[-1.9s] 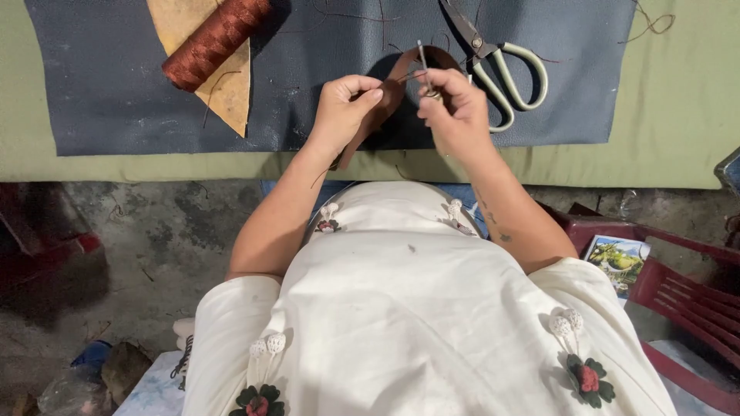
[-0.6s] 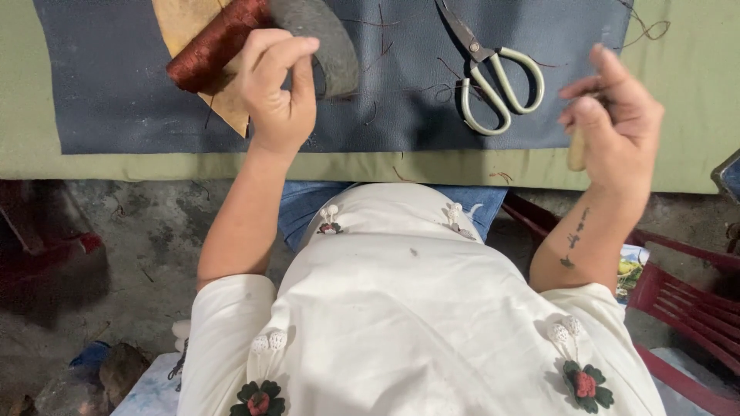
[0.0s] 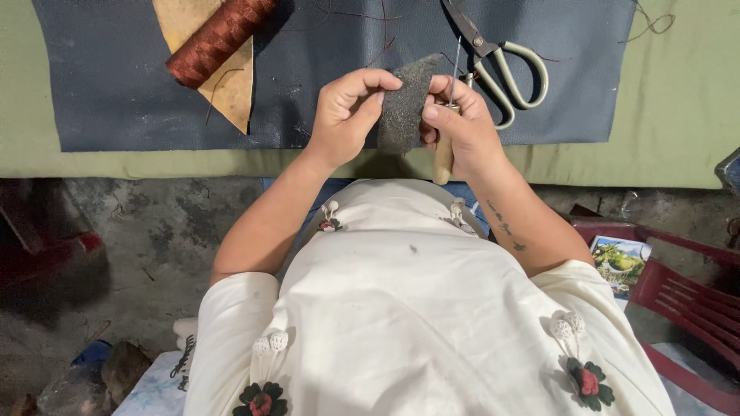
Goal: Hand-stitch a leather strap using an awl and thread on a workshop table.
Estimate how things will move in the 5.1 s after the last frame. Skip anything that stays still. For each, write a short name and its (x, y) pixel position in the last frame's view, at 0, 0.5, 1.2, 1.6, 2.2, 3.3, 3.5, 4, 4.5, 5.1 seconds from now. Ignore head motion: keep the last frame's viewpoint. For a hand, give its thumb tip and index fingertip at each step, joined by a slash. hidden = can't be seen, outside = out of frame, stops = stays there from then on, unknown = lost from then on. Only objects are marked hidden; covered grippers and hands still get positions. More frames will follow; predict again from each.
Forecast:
brown leather strap with grey underside: (405, 102) (411, 84) (384, 58) (379, 59) (381, 61) (383, 57) (385, 54) (387, 51) (392, 42) (398, 50)
wooden-handled awl: (449, 118) (452, 111) (413, 102) (405, 100) (403, 103) (399, 101) (399, 99) (399, 96) stops
left hand: (380, 92)/(396, 87) (407, 100)/(392, 44) (374, 63)/(376, 58) (370, 61)/(376, 52) (366, 61)/(373, 60) (369, 58)/(370, 61) (371, 58)/(372, 62) (370, 58)/(373, 52) (380, 47)/(377, 47) (386, 56)/(381, 60)
right hand: (426, 109)/(425, 90) (429, 93)/(438, 82) (401, 109)/(409, 86) (401, 107)/(398, 77) (399, 111)/(397, 81) (397, 107)/(392, 82) (395, 105)/(392, 81) (395, 102)/(391, 78) (394, 101)/(390, 69) (395, 98)/(390, 63)

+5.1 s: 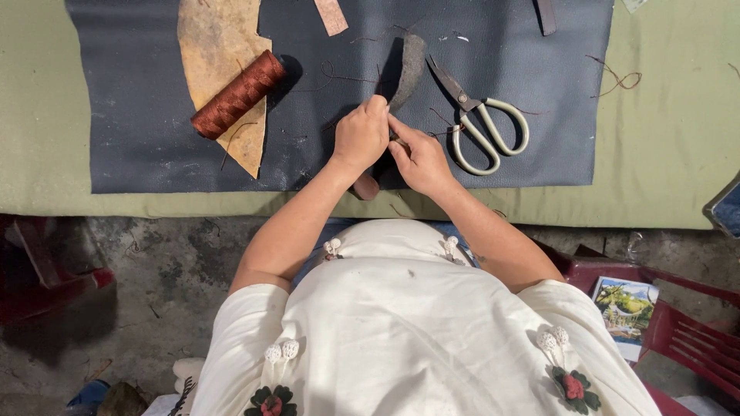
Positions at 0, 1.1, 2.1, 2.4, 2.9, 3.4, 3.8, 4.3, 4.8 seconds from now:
brown leather strap with grey underside: (395, 104) (391, 129) (408, 122) (415, 122) (389, 128) (387, 130) (412, 118) (411, 125) (410, 128)
wooden-handled awl: (395, 140) (410, 156) stops
length of reddish-brown thread: (349, 79) (349, 79) (357, 84) (359, 83) (315, 142) (280, 137) stops
left hand: (386, 109)/(381, 113) (372, 160)/(367, 142) (391, 115)/(391, 119) (395, 116)/(404, 118) (226, 146)/(228, 135) (316, 129)/(308, 117) (392, 132)/(399, 126) stops
right hand: (393, 145)/(388, 116) (408, 160)/(405, 147) stops

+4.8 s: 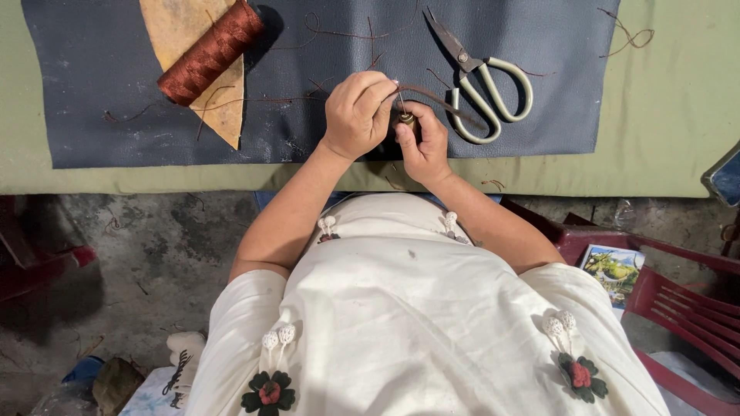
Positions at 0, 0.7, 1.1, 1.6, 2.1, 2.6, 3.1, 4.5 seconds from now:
brown leather strap with grey underside: (405, 88) (392, 84) (390, 80) (390, 77) (389, 77) (383, 79) (376, 93) (391, 85)
wooden-handled awl: (406, 119) (393, 110) (392, 105) (399, 107) (408, 112) (401, 108) stops
left hand: (388, 89)/(394, 86) (377, 81)/(380, 92) (373, 79)/(378, 87) (377, 81)/(379, 89) (375, 74)/(379, 82) (370, 66)/(369, 79) (371, 68)/(378, 78) (373, 78)/(379, 85)
right hand: (402, 125)/(402, 109) (389, 116)/(381, 86) (392, 116)/(383, 82) (403, 118)/(391, 84) (395, 117)/(392, 82) (397, 115)/(387, 88) (396, 122)/(381, 93) (390, 115)/(384, 110)

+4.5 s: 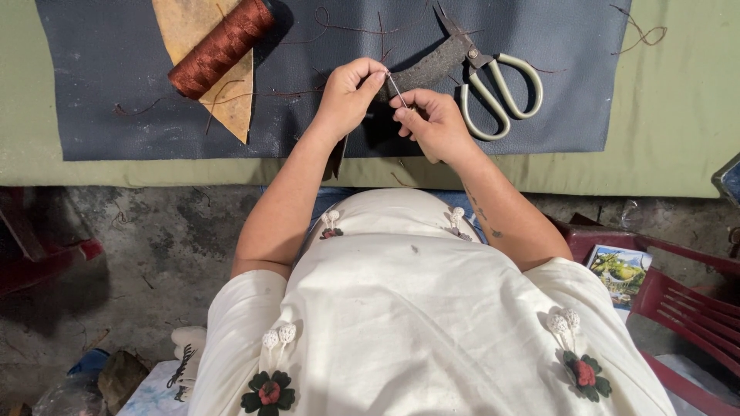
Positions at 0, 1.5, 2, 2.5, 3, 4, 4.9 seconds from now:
brown leather strap with grey underside: (399, 81) (359, 51) (371, 66) (395, 86) (391, 98) (387, 90) (397, 80)
wooden-handled awl: (408, 110) (432, 113) (444, 104) (445, 108) (468, 87) (398, 128) (398, 122)
left hand: (382, 73)/(388, 81) (367, 79)/(345, 72) (371, 101)/(371, 107) (393, 99)/(405, 85) (376, 93)/(384, 94) (360, 90)/(383, 90) (383, 77)/(377, 86)
right hand: (397, 111)/(392, 106) (385, 127)/(407, 73) (429, 106)/(426, 99) (435, 111)/(416, 108) (451, 84)/(471, 50) (394, 137)/(390, 103) (397, 127)/(389, 96)

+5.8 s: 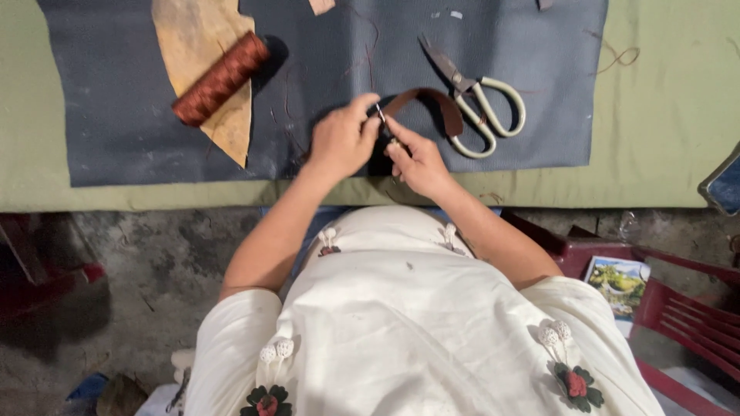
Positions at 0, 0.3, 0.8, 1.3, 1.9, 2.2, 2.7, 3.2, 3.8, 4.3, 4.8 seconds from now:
brown leather strap with grey underside: (391, 106) (370, 124) (372, 121) (376, 120) (375, 120) (378, 117) (382, 122) (380, 123) (385, 120) (390, 124) (394, 131)
wooden-handled awl: (393, 142) (392, 147) (391, 150) (389, 152) (389, 151) (390, 152) (391, 153) (395, 152) (396, 155) (395, 157) (397, 164)
left hand: (376, 122)/(376, 98) (348, 139)/(344, 141) (359, 126)/(362, 135) (363, 104)/(372, 94) (383, 93)/(386, 83) (362, 106)/(362, 95) (373, 130)/(379, 105) (359, 114)/(363, 129) (370, 135)/(371, 91) (377, 131)/(381, 99) (379, 134)/(368, 147)
right hand: (395, 146)/(389, 118) (388, 151)/(383, 122) (386, 155)/(383, 125) (385, 156)/(382, 129) (385, 156)/(381, 129) (385, 156)/(380, 130) (386, 158)/(383, 132) (391, 159)/(388, 135) (390, 160)/(388, 135) (389, 162)/(386, 135) (392, 170)/(391, 145)

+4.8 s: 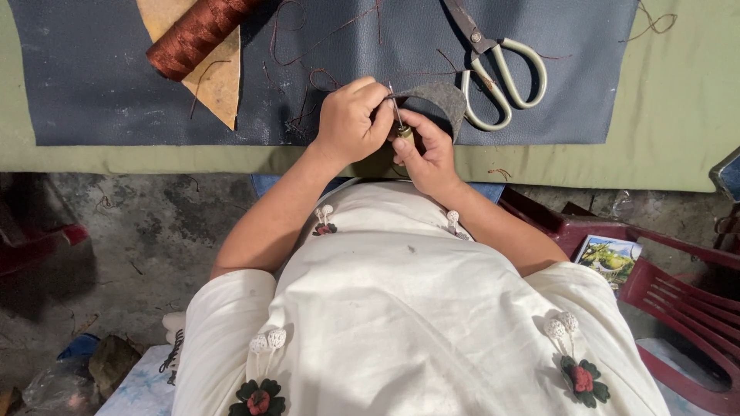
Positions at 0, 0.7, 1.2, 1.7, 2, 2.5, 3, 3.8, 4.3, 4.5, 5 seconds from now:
brown leather strap with grey underside: (402, 95) (408, 109) (413, 113) (399, 80) (393, 80) (390, 83) (385, 81) (369, 58) (369, 57) (365, 65) (371, 63)
wooden-handled awl: (404, 133) (406, 144) (408, 146) (402, 124) (402, 122) (405, 122) (397, 131) (382, 100) (382, 98) (386, 104) (394, 95)
left hand: (386, 98)/(373, 113) (394, 112)/(398, 94) (393, 106)/(401, 115) (385, 73)/(386, 87) (379, 70)/(379, 87) (377, 72)/(375, 89) (368, 70)/(368, 86) (355, 48)/(358, 60) (357, 50)/(358, 65) (358, 55)/(356, 66) (366, 69)/(371, 60)
right hand: (398, 139)/(397, 111) (399, 155)/(401, 129) (399, 154)/(402, 132) (397, 130)/(399, 94) (397, 128)/(396, 93) (402, 130)/(395, 96) (397, 129)/(380, 99) (376, 106)/(371, 75) (380, 108)/(375, 70) (382, 109)/(371, 75) (384, 103)/(382, 73)

